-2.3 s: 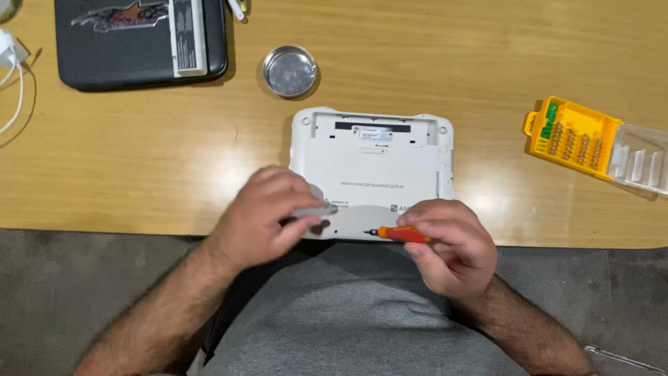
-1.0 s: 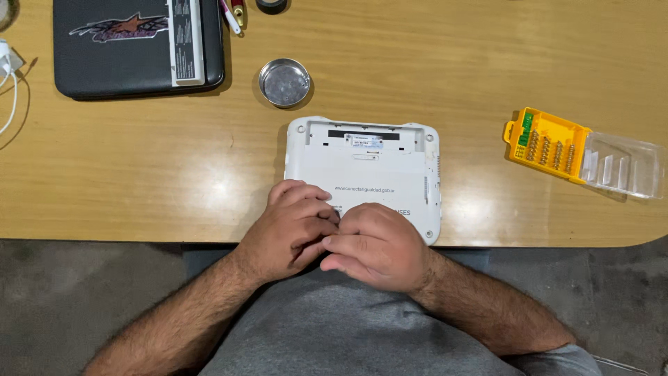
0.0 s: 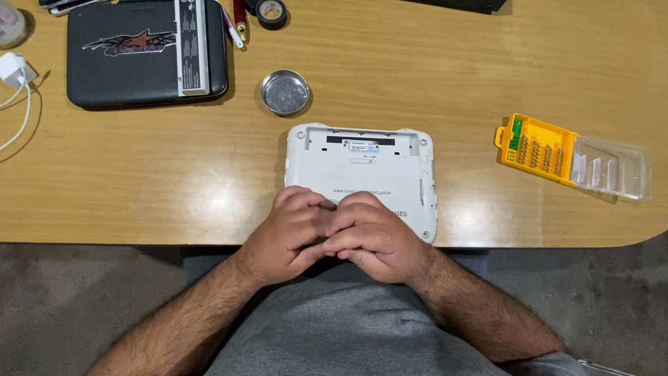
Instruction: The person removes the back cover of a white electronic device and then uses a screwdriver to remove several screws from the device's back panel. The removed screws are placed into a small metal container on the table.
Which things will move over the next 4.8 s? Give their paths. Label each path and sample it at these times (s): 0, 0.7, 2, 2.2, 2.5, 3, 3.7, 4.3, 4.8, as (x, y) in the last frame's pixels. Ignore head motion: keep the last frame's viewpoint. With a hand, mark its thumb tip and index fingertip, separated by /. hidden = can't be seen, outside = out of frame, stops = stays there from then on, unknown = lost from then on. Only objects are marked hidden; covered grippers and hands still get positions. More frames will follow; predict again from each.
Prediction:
left hand: (340, 247)/(339, 235) (343, 251)/(331, 236) (341, 244)/(327, 238) (342, 242)/(327, 238) (343, 252)/(338, 244) (345, 247)/(327, 240) (338, 247)/(323, 242) (339, 247)/(315, 247) (344, 252)/(330, 246)
right hand: (340, 252)/(324, 247) (326, 253)/(323, 244) (333, 253)/(315, 243) (328, 262)/(318, 244) (338, 254)/(312, 238) (327, 269)/(323, 253) (338, 266)/(321, 252) (338, 253)/(317, 254) (336, 254)/(321, 250)

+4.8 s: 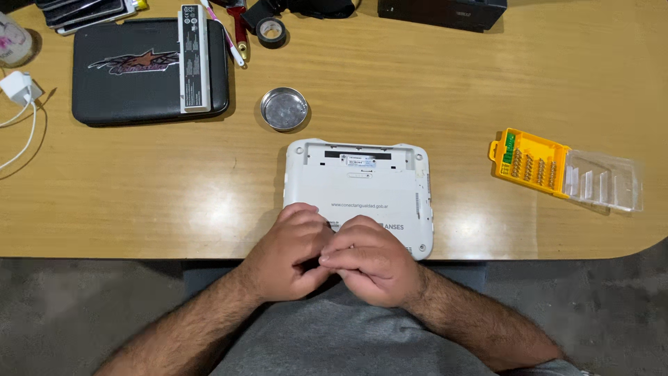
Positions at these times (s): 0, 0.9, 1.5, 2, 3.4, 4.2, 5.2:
orange and red screwdriver: hidden (347, 249) (364, 242) (374, 224) (298, 245) hidden hidden
left hand: (342, 264)/(328, 259) (317, 255)/(323, 237) (335, 244)/(330, 240) (285, 142)/(281, 145) (287, 251)/(289, 239) (289, 250)/(286, 243) (303, 247)/(282, 247)
right hand: (333, 267)/(319, 263) (349, 257)/(343, 240) (375, 247)/(377, 229) (386, 227)/(391, 212) (294, 251)/(286, 236) (280, 258)/(262, 255) (288, 262)/(272, 256)

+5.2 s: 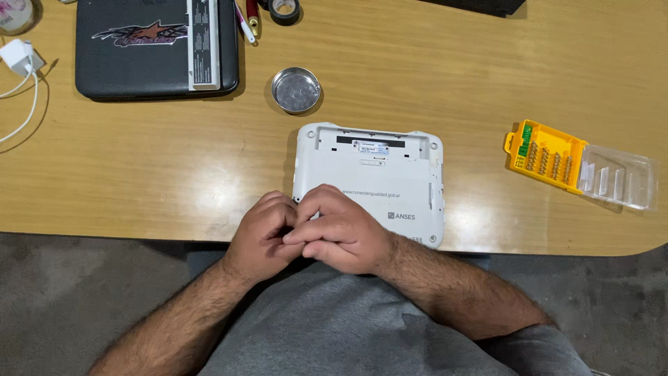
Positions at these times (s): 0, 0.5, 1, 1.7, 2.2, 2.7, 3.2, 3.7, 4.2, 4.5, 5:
orange and red screwdriver: hidden hidden hidden (303, 239) (302, 238) (301, 238) (299, 238) (308, 237) (314, 229) (318, 224) (336, 208)
left hand: (314, 233)/(293, 232) (308, 234)/(306, 239) (314, 241)/(297, 227) (320, 242)/(295, 237) (313, 240)/(300, 234) (316, 242)/(305, 229) (317, 238)/(296, 230) (316, 237)/(305, 225) (271, 203)/(282, 203) (284, 208)/(293, 204) (312, 223)/(313, 217)
right hand: (302, 248)/(286, 241) (302, 235)/(288, 237) (293, 244)/(290, 237) (292, 251)/(289, 233) (301, 247)/(287, 243) (301, 241)/(283, 243) (297, 240)/(284, 235) (299, 243)/(284, 227) (302, 241)/(289, 231) (324, 228)/(315, 213) (346, 210)/(348, 191)

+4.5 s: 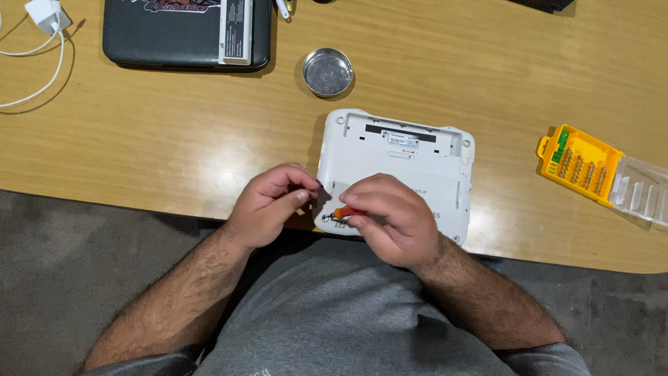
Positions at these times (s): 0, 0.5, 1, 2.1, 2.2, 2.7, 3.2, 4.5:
orange and red screwdriver: (345, 212) (365, 197) (430, 182) (495, 210) (498, 211) (494, 208) (491, 212) (477, 139)
white netbook: (395, 176) (395, 176) (395, 176) (402, 174) (403, 173) (400, 173) (397, 176) (388, 189)
left hand: (307, 193)/(317, 189) (335, 210)/(337, 204) (320, 106)/(321, 104) (327, 187)/(321, 151) (328, 188)/(317, 154) (325, 193)/(311, 161) (323, 195)/(309, 165) (415, 110)/(421, 103)
right hand: (351, 217)/(344, 201) (375, 200)/(380, 181) (449, 187)/(463, 171) (530, 199)/(529, 185) (534, 201)/(529, 186) (520, 194)/(522, 185) (520, 199)/(521, 189) (474, 137)/(475, 130)

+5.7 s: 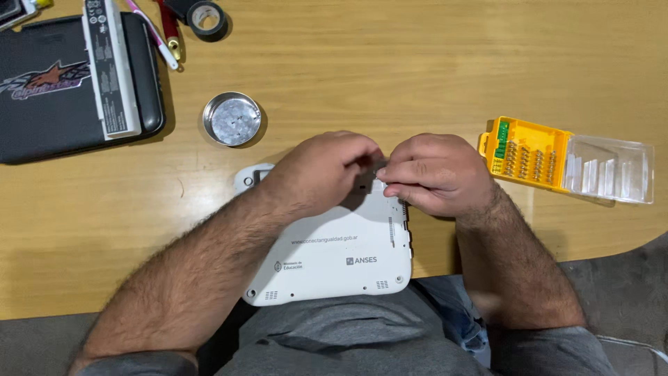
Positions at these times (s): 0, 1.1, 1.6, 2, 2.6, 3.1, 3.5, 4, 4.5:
left hand: (361, 168)/(379, 159) (348, 168)/(357, 159) (345, 168)/(354, 164) (349, 183)/(353, 180) (356, 188)/(362, 179) (352, 186)/(353, 185) (350, 182)/(356, 175) stops
right hand: (383, 188)/(378, 179) (378, 185)/(375, 175) (378, 179)/(379, 166) (373, 191)/(368, 182) (379, 185)/(390, 157) (377, 196)/(378, 180) (384, 188)/(393, 166) (383, 185)/(389, 174) (380, 186)/(383, 175)

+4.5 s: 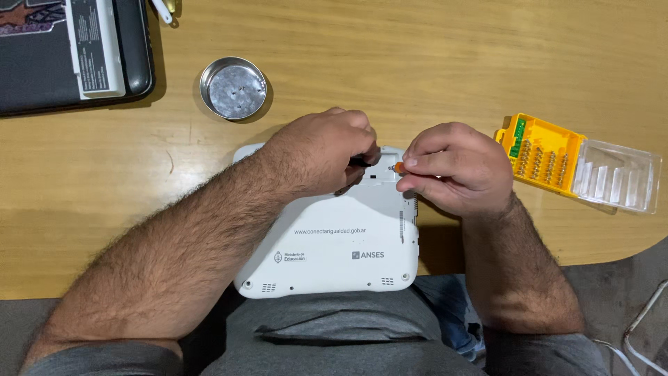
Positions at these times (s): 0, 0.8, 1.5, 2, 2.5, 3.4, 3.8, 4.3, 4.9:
orange and red screwdriver: (401, 167) (397, 168) (402, 167) (409, 164) (415, 161) hidden hidden (414, 165) (414, 164)
left hand: (360, 172)/(363, 161) (361, 170)/(365, 162) (373, 180)/(377, 160) (411, 175)/(404, 169) (414, 176)/(410, 153) (410, 177)/(400, 170) (407, 175)/(393, 170) (412, 174)/(398, 165) (398, 151)/(402, 143)
right hand: (400, 178)/(406, 166) (403, 190)/(400, 178) (411, 179)/(406, 172) (424, 169)/(418, 166) (416, 162)/(421, 156) (421, 174)/(410, 172) (420, 175)/(406, 175) (417, 168)/(413, 160) (413, 169)/(410, 155)

